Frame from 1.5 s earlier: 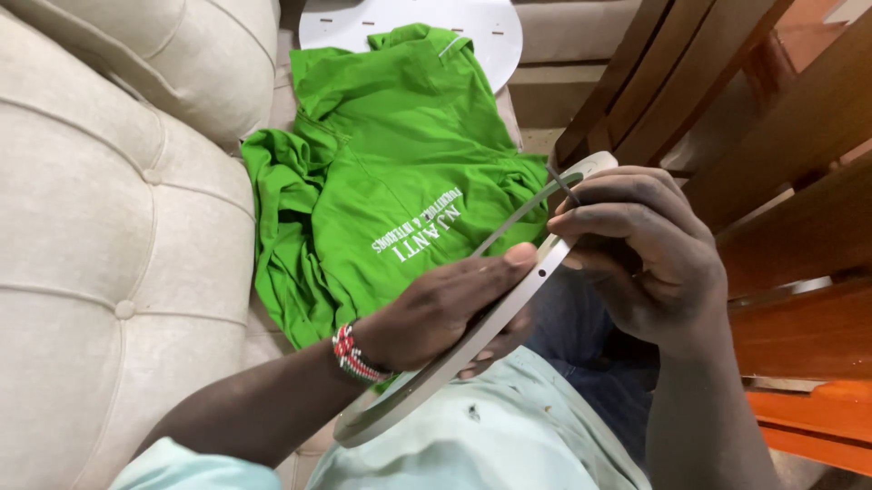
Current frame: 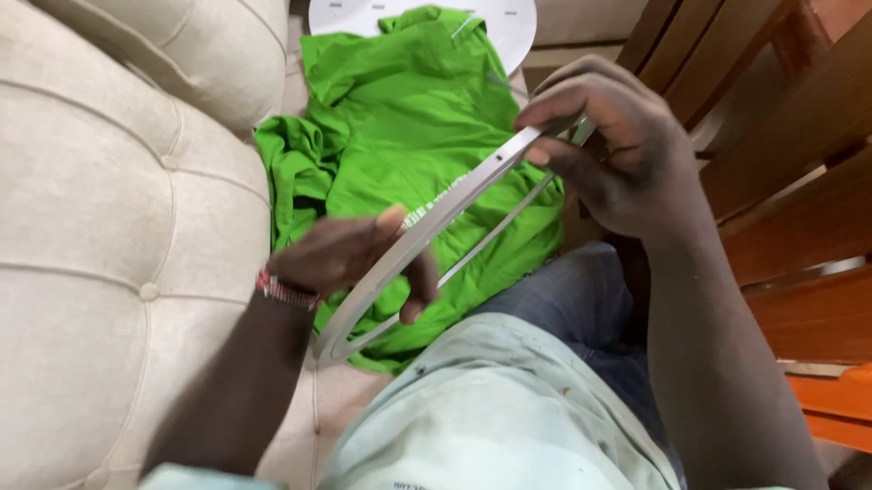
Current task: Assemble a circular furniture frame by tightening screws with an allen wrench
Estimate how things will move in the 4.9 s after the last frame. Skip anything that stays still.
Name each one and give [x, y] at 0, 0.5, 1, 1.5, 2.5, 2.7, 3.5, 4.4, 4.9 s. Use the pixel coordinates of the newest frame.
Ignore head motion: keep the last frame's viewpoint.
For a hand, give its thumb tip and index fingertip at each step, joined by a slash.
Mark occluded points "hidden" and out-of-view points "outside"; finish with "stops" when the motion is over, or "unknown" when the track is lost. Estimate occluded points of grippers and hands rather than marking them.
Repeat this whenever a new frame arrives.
silver metal swivel ring: [456, 197] [480, 226] [468, 249] [519, 240] [511, 241] [482, 241] [436, 274] [448, 307] [508, 320]
thin allen wrench: [504, 84] [550, 86] [509, 117] [598, 64] [584, 83] [555, 83] [471, 165] [473, 192] [523, 230]
left hand: [399, 217]/[440, 296] [471, 207]/[454, 281] [448, 207]/[492, 262] [410, 335]/[412, 369] [384, 354]/[389, 374] [377, 326]/[408, 360] [511, 191]/[505, 212] [451, 254]/[483, 313] [490, 294]/[484, 345]
right hand: [528, 147]/[522, 124] [568, 145]/[562, 120] [533, 172]/[526, 150] [603, 129]/[597, 106] [596, 145]/[596, 122] [567, 142]/[570, 121] [495, 203]/[485, 177] [502, 240]/[489, 211] [545, 285]/[537, 246]

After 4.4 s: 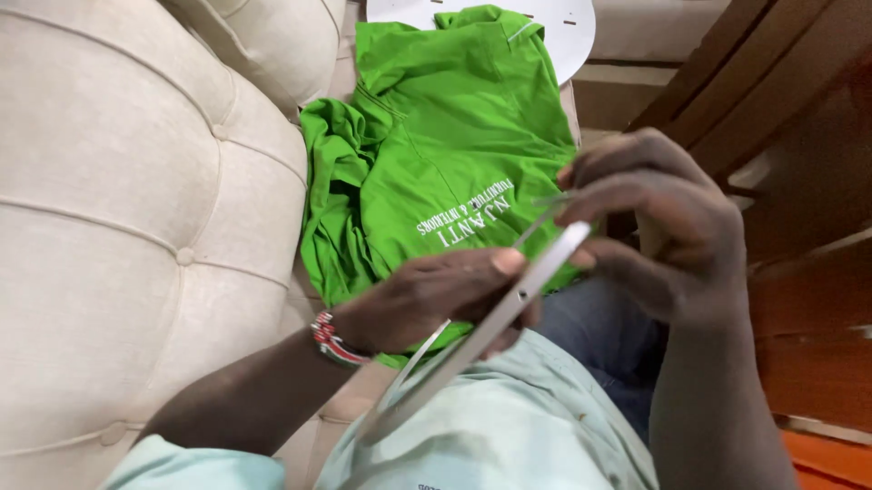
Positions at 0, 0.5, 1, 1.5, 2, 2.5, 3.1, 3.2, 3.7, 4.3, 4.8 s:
silver metal swivel ring: [504, 313] [563, 335] [566, 341] [573, 347] [591, 321] [611, 317] [616, 322] [618, 322] [618, 325] [628, 319] [630, 330]
thin allen wrench: [552, 200] [591, 245] [597, 253] [610, 262] [715, 325] [620, 386] [608, 379] [606, 375] [592, 374] [596, 378] [613, 377]
left hand: [512, 259]/[534, 323] [547, 306]/[531, 356] [479, 326]/[527, 348] [567, 301]/[542, 391] [556, 317]/[528, 404] [569, 320]/[540, 400] [580, 329]/[542, 387] [582, 327]/[545, 385] [597, 295]/[593, 366] [598, 327]/[601, 363] [492, 367]/[519, 397]
right hand: [578, 254]/[562, 221] [612, 305]/[601, 263] [618, 314]/[607, 271] [631, 316]/[617, 280] [711, 368]/[690, 369] [668, 389]/[650, 377] [594, 392]/[628, 385] [581, 389]/[628, 388] [602, 375]/[608, 375] [584, 372]/[605, 384] [610, 372]/[621, 385]

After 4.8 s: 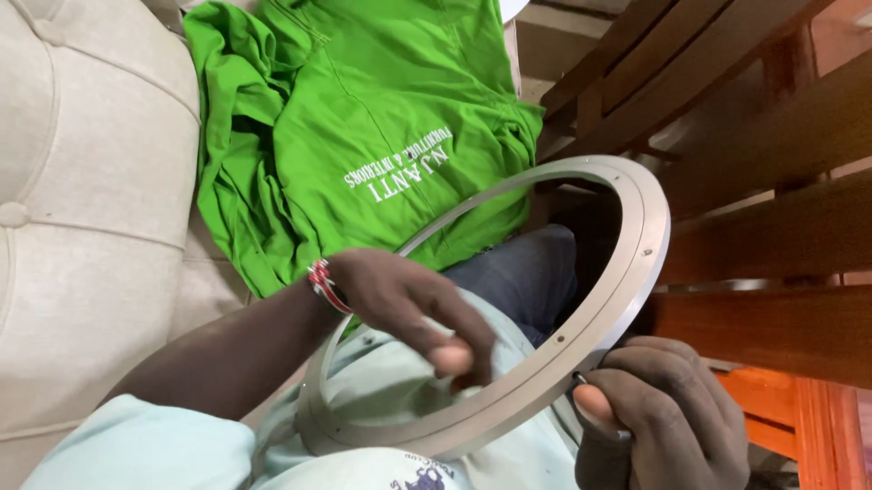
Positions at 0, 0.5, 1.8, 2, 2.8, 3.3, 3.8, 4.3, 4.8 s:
silver metal swivel ring: [599, 327] [604, 326] [624, 311] [637, 313] [629, 279] [668, 252] [646, 239] [671, 261] [670, 248]
left hand: [449, 370]/[474, 393] [512, 380]/[486, 394] [604, 283]/[577, 314] [622, 292]/[587, 345] [677, 182]/[651, 257] [627, 259]/[626, 296] [702, 69]/[712, 124] [645, 236]/[670, 217] [751, 124]/[704, 181]
right hand: [583, 380]/[587, 385] [603, 364]/[607, 378] [605, 369]/[608, 399] [617, 365]/[616, 390] [728, 235]/[715, 264] [786, 35]/[774, 84] [757, 51]/[754, 85] [770, 55]/[759, 87] [777, 39]/[762, 89]

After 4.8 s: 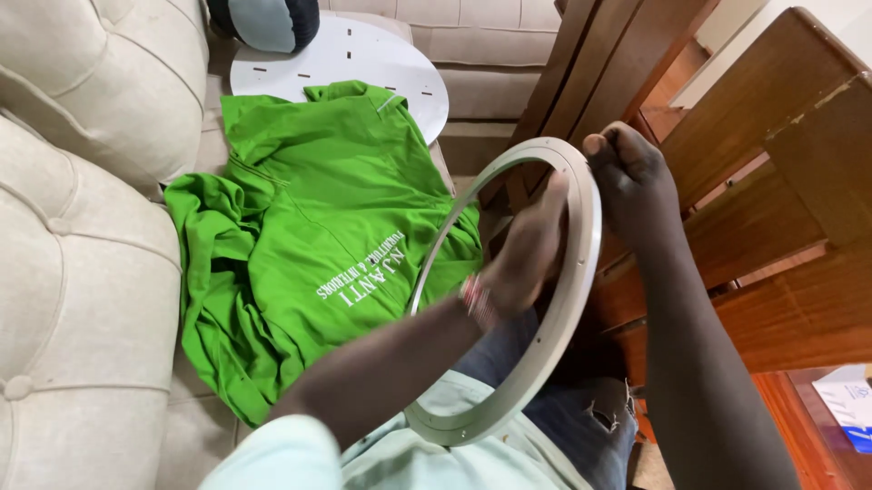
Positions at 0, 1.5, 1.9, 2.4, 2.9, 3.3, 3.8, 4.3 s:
silver metal swivel ring: [575, 286] [596, 301] [586, 298] [591, 300] [587, 302] stops
left hand: [586, 194]/[576, 234] [602, 221]/[602, 272] [588, 220]/[591, 264] [593, 225]/[594, 277] [588, 224]/[594, 284] [589, 231]/[591, 284] [576, 184]/[593, 183] [479, 376]/[498, 374]
right hand: [588, 141]/[594, 169] [612, 148]/[614, 175] [619, 139]/[601, 168] [614, 143]/[601, 167] [614, 140]/[597, 169] [611, 148]/[600, 171] [596, 151]/[604, 178] [598, 152]/[607, 179]

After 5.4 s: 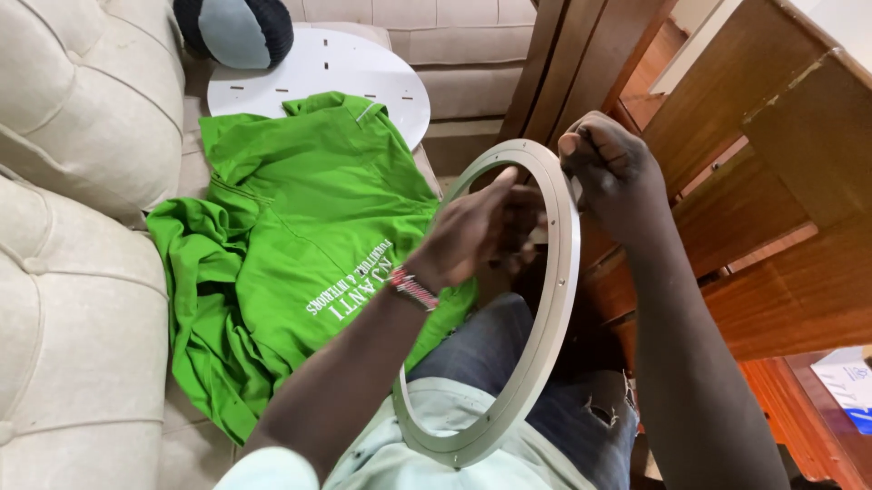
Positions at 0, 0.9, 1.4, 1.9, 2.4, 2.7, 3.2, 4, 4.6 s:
left hand: [512, 173]/[544, 199] [548, 176]/[559, 189] [478, 307]/[497, 297] [546, 221]/[556, 226] [524, 187]/[548, 204] [557, 215]/[567, 222] [533, 214]/[543, 227] [503, 235]/[516, 257] [408, 398]/[421, 391]

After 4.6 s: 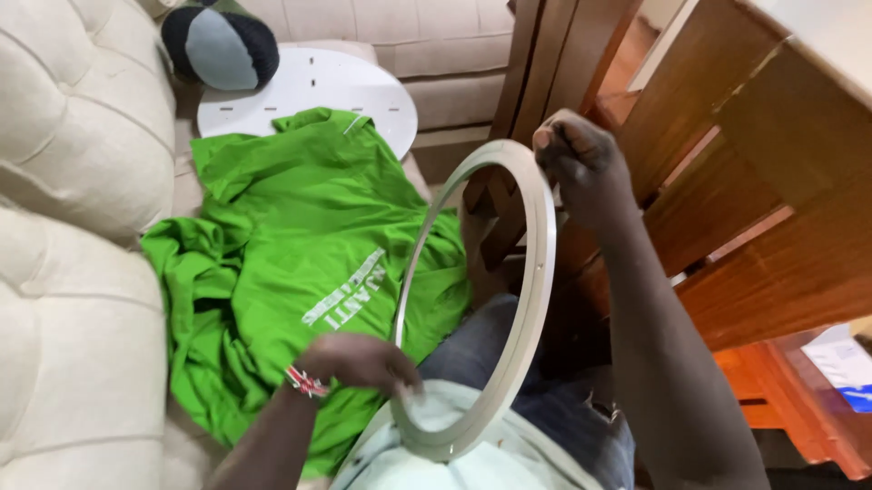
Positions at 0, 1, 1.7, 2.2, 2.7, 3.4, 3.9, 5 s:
silver metal swivel ring: [534, 293] [296, 223] [210, 186] [234, 180] [320, 250] [428, 337] [436, 329] hidden
left hand: [405, 395]/[418, 388] [271, 292]/[347, 256] [154, 263]/[230, 259] [213, 249]/[276, 247] unknown
right hand: [539, 138]/[547, 159] [497, 109]/[486, 133] [378, 251]/[366, 258] [379, 239]/[381, 236] [435, 236]/[419, 227] [518, 371]/[480, 367] [525, 368]/[503, 340] [376, 256]/[375, 249]

